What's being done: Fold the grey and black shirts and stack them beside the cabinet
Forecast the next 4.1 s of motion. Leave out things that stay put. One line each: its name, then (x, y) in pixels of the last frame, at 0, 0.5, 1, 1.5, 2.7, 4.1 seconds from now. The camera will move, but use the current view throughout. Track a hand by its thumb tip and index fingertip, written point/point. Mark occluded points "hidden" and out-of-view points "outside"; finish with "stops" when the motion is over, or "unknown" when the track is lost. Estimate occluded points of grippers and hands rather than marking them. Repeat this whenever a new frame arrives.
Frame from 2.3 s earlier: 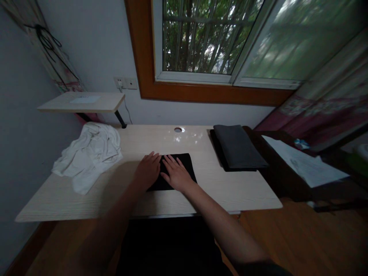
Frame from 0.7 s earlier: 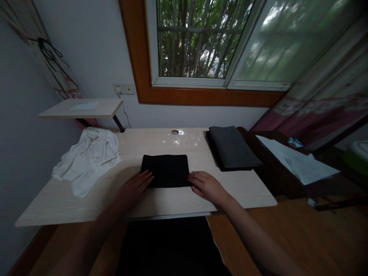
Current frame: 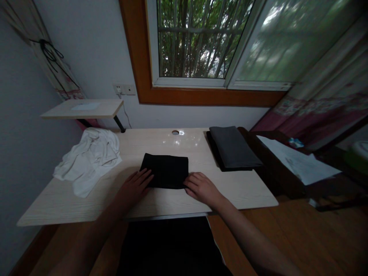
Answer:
black shirt: (164, 171) (166, 167) (172, 175) (171, 176) (169, 170) (167, 165)
left hand: (149, 188)/(155, 177) (147, 184)/(153, 173) (147, 172)/(146, 164) (149, 166)/(145, 154) (153, 182)/(158, 171) (146, 181)/(150, 181)
right hand: (187, 189)/(182, 185) (191, 176)/(186, 171) (200, 160)/(198, 157) (189, 157)/(190, 148) (180, 180)/(180, 174) (192, 175)/(190, 174)

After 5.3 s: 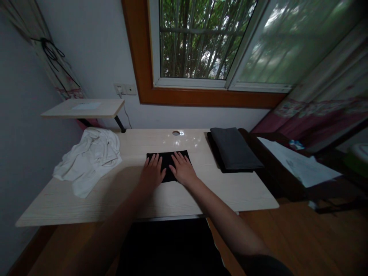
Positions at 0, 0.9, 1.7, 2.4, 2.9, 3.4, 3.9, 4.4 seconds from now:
black shirt: (167, 166) (166, 166) (173, 166) (165, 169) (164, 169) (166, 172) (164, 171) (162, 171)
left hand: (164, 169)/(164, 157) (149, 162)/(150, 155) (151, 170)/(152, 172) (150, 162)/(151, 157) (153, 158)/(149, 149) (160, 157)/(150, 145) (156, 156)/(147, 144) (153, 157)/(146, 143)
right hand: (169, 168)/(171, 156) (184, 176)/(180, 174) (186, 168)/(184, 163) (178, 164)/(171, 162) (178, 165)/(171, 163) (179, 167)/(172, 160) (175, 163)/(178, 151) (170, 166)/(167, 165)

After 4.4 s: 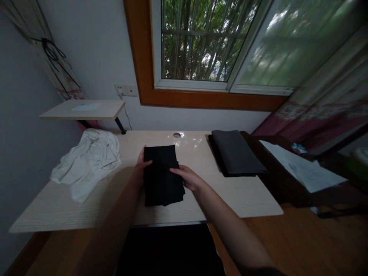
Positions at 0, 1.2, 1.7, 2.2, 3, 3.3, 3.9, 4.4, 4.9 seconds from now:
black shirt: (162, 176) hidden hidden hidden (234, 146) stops
left hand: (153, 161)/(146, 146) (157, 162)/(154, 150) (158, 163)/(157, 153) (158, 162)/(157, 155) (158, 163)/(160, 156) stops

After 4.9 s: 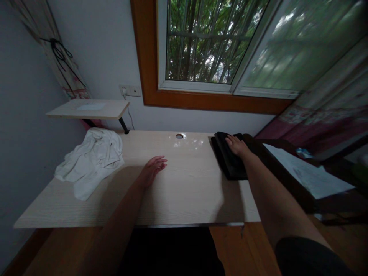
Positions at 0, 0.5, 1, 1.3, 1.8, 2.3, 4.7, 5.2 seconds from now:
light grey long-sleeved shirt: (91, 161) (91, 161) (91, 161) (91, 161) (91, 161) (91, 161) hidden (185, 173)
left hand: (162, 163)/(164, 158) (161, 163)/(163, 158) (160, 163)/(161, 158) (160, 162)/(161, 158) (159, 162)/(160, 158) (134, 156)/(132, 149) (110, 161)/(110, 153) (160, 173)/(161, 162)
right hand: (227, 139)/(228, 136) (212, 155)/(214, 147) (186, 175)/(183, 165) (188, 173)/(184, 166) (192, 169)/(187, 167) (193, 168)/(188, 167) unknown

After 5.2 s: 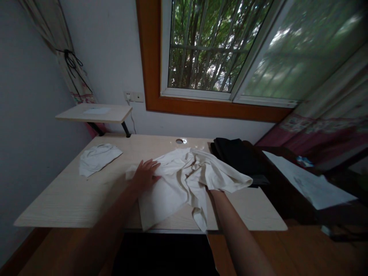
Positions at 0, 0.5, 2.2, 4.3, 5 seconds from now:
light grey long-sleeved shirt: (184, 178) (179, 171) (167, 173) (161, 174) (162, 174)
left hand: (159, 177)/(160, 165) (140, 166)/(141, 164) (131, 172)/(131, 170) (127, 149)/(128, 147) (129, 153)/(124, 145)

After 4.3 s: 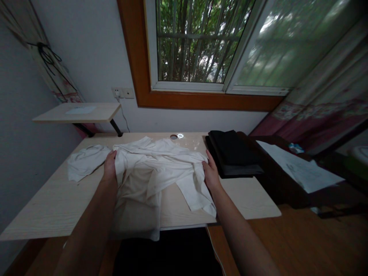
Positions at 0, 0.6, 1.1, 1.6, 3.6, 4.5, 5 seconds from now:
light grey long-sleeved shirt: (156, 172) (158, 172) (161, 174) (164, 174) (159, 179) stops
left hand: (119, 149)/(120, 147) (120, 153)/(115, 145) (148, 165)/(153, 159) (155, 168)/(160, 160) (166, 166)/(160, 157) (159, 168)/(156, 155) (158, 167)/(156, 157)
right hand: (204, 162)/(207, 151) (206, 161)/(207, 151) (206, 159)/(204, 153) (205, 158)/(203, 153) (171, 171)/(163, 166) (175, 166)/(170, 158) (175, 166)/(174, 154)

